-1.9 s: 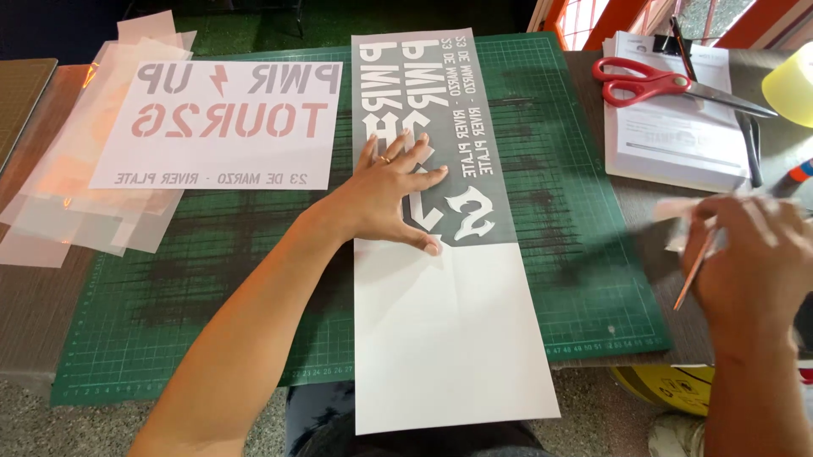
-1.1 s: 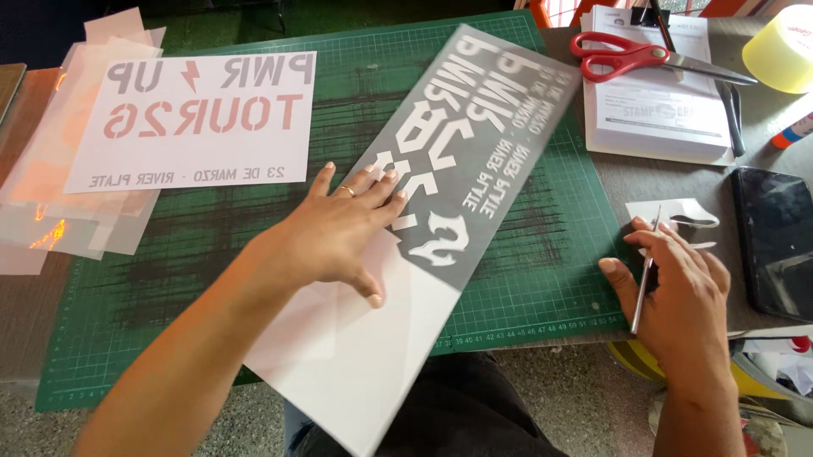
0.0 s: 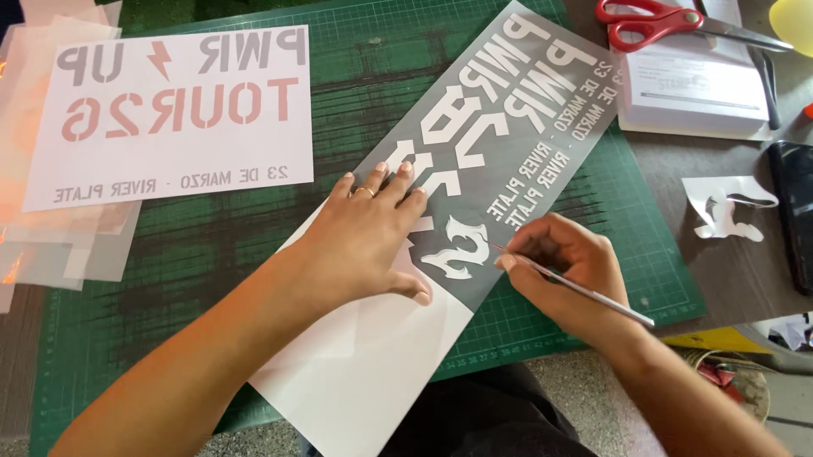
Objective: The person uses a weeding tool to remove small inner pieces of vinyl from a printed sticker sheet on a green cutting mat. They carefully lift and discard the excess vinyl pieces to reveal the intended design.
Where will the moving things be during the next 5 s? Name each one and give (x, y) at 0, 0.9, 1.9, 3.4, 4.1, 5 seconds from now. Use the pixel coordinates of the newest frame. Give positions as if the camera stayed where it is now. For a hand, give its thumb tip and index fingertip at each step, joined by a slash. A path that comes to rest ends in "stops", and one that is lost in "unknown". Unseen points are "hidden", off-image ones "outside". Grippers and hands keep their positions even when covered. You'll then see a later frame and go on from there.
long vinyl sheet with white lettering: (434, 236) (418, 229) stops
metal weeding hook: (578, 288) (524, 275) (603, 298) (581, 307) (544, 336) (545, 337)
right hand: (510, 263)/(507, 250) (472, 248)/(481, 246) (566, 250)/(596, 263) (521, 268)/(539, 279) (495, 292)/(526, 313) (497, 293)/(530, 315)

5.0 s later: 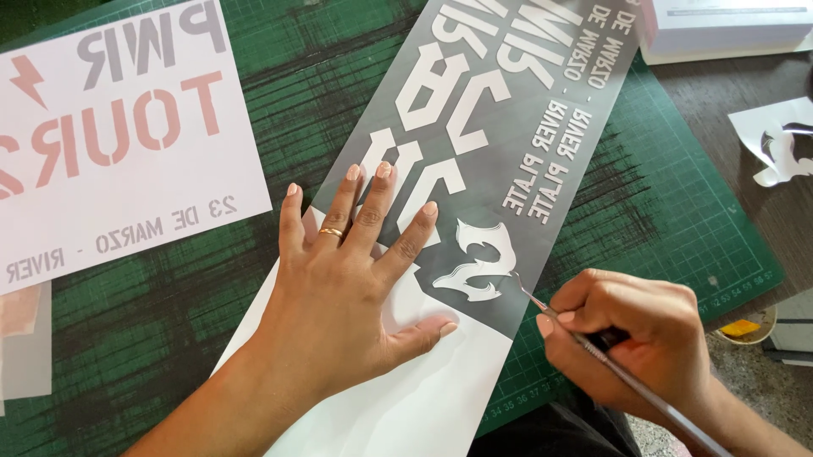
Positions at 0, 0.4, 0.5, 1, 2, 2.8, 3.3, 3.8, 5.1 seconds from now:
metal weeding hook: (616, 369) (636, 350) (637, 349) (645, 338) (652, 430) (623, 367) (621, 366) (619, 369) (625, 347)
left hand: (453, 324)/(431, 212) (452, 322)/(431, 210) (452, 322)/(432, 211) (452, 323)/(431, 210) (478, 356)/(484, 346) (431, 300)/(451, 302) (427, 296)/(450, 299) (431, 298)/(450, 296) (448, 309)/(445, 277)
right hand: (539, 316)/(590, 341) (552, 298)/(593, 325) (554, 298)/(596, 323) (565, 289)/(607, 315) (560, 404)/(607, 404) (539, 312)/(576, 334) (540, 310)/(564, 327) (534, 316)/(570, 335) (559, 306)/(544, 293)

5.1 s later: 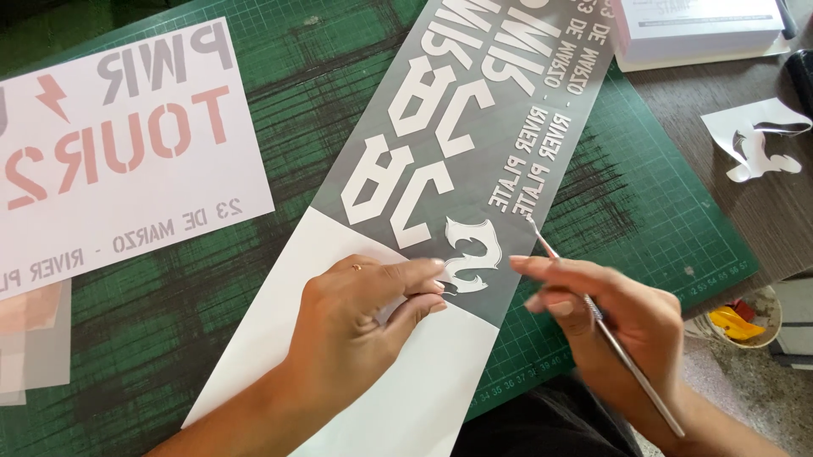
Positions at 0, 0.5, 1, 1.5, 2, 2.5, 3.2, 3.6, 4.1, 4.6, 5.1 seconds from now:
long vinyl sheet with white lettering: (415, 246) (417, 251) (426, 258) (434, 263) (441, 248) (446, 236) (447, 235) (436, 227) (435, 218) stops
metal weeding hook: (603, 328) (566, 342) outside (784, 230) (720, 232) (669, 249) (689, 236) (693, 225) (602, 217) (581, 237) (583, 239)
left hand: (441, 299)/(437, 267) (452, 310)/(450, 277) (380, 388)/(414, 234) (450, 406)/(416, 251) (497, 382)/(422, 244) (525, 356)/(429, 235) (636, 401)/(583, 296) (580, 358)/(579, 303) (540, 306)/(480, 229) stops
right hand: (542, 292)/(529, 282) (499, 284)/(517, 296) (771, 123)/outside (789, 177)/(738, 165) (661, 196)/(675, 174) (636, 210)/(640, 191) (650, 209)/(643, 180) (630, 213)/(628, 187) (525, 202)/(538, 193) (505, 219)/(528, 221) (509, 220)/(535, 225)

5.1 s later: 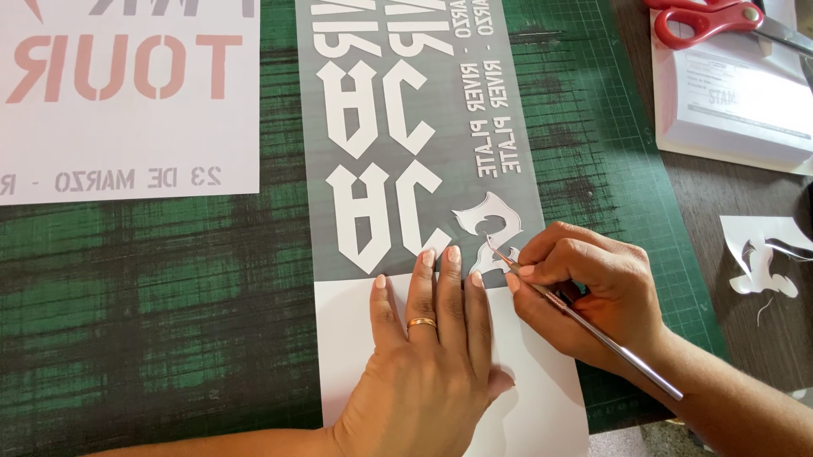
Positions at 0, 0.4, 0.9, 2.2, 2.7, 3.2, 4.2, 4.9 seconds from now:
metal weeding hook: (584, 321) (583, 321) (576, 327) (694, 305) (801, 373) (681, 392) (565, 291) (563, 297)
left hand: (513, 367)/(475, 275) (511, 368)/(474, 275) (510, 367)/(476, 275) (512, 372)/(476, 274) (517, 367)/(483, 273) (516, 362)/(480, 275) (470, 328)/(465, 323) (470, 328)/(466, 323)
right hand: (510, 276)/(537, 290) (509, 277)/(535, 291) (507, 279)/(540, 297) (612, 252)/(641, 259) (758, 339)/(773, 344) (601, 331)/(628, 342) (488, 252)/(516, 265) (487, 256)/(516, 270)

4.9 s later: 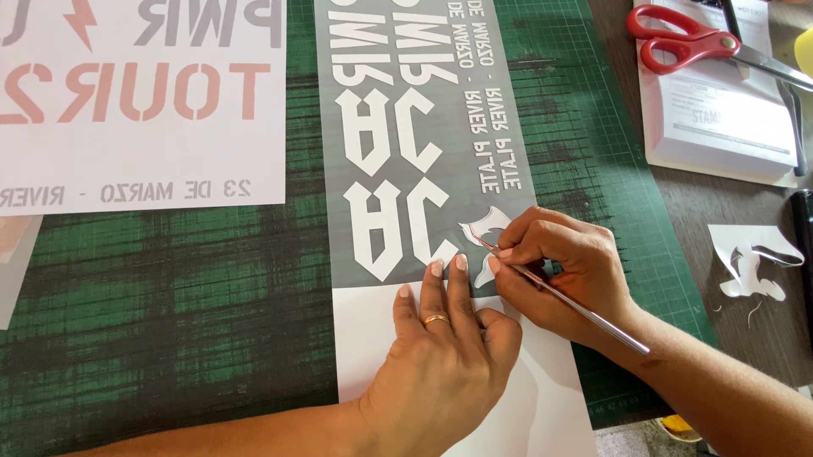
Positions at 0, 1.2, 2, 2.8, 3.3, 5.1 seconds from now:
metal weeding hook: (561, 297) (565, 284) (566, 288) (561, 295) (569, 288) (660, 245)
dark metal tweezers: (794, 129) (794, 129) (794, 129) (794, 129) (794, 129) (780, 296)
left hand: (476, 328)/(471, 323) (476, 327)/(470, 322) (474, 325)/(470, 323) (475, 325)/(471, 323) (476, 325)/(470, 323) (459, 331)/(468, 320)
right hand: (490, 260)/(517, 273) (493, 257)/(516, 263) (493, 258)/(513, 264) (491, 258)/(517, 268) (495, 254)/(523, 263) outside/(795, 292)

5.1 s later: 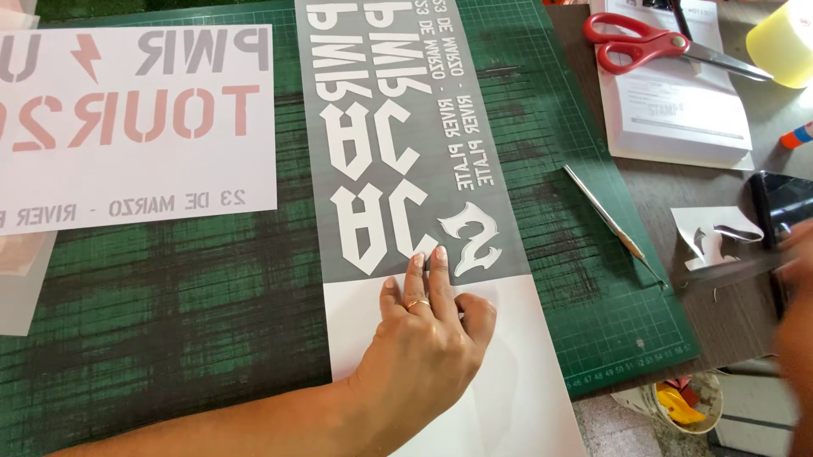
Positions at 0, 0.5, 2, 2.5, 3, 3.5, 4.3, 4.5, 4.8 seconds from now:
dark metal tweezers: (743, 269) hidden (482, 150) (487, 147) (493, 137) (546, 88) outside (806, 214) outside
right hand: (778, 255)/(753, 263) (580, 231)/(588, 209) (469, 184)/(467, 168) (475, 185)/(472, 162) (484, 168)/(480, 151) (529, 132)/(529, 107) (778, 217)/(799, 234) (753, 207)/(780, 225) (782, 199)/outside

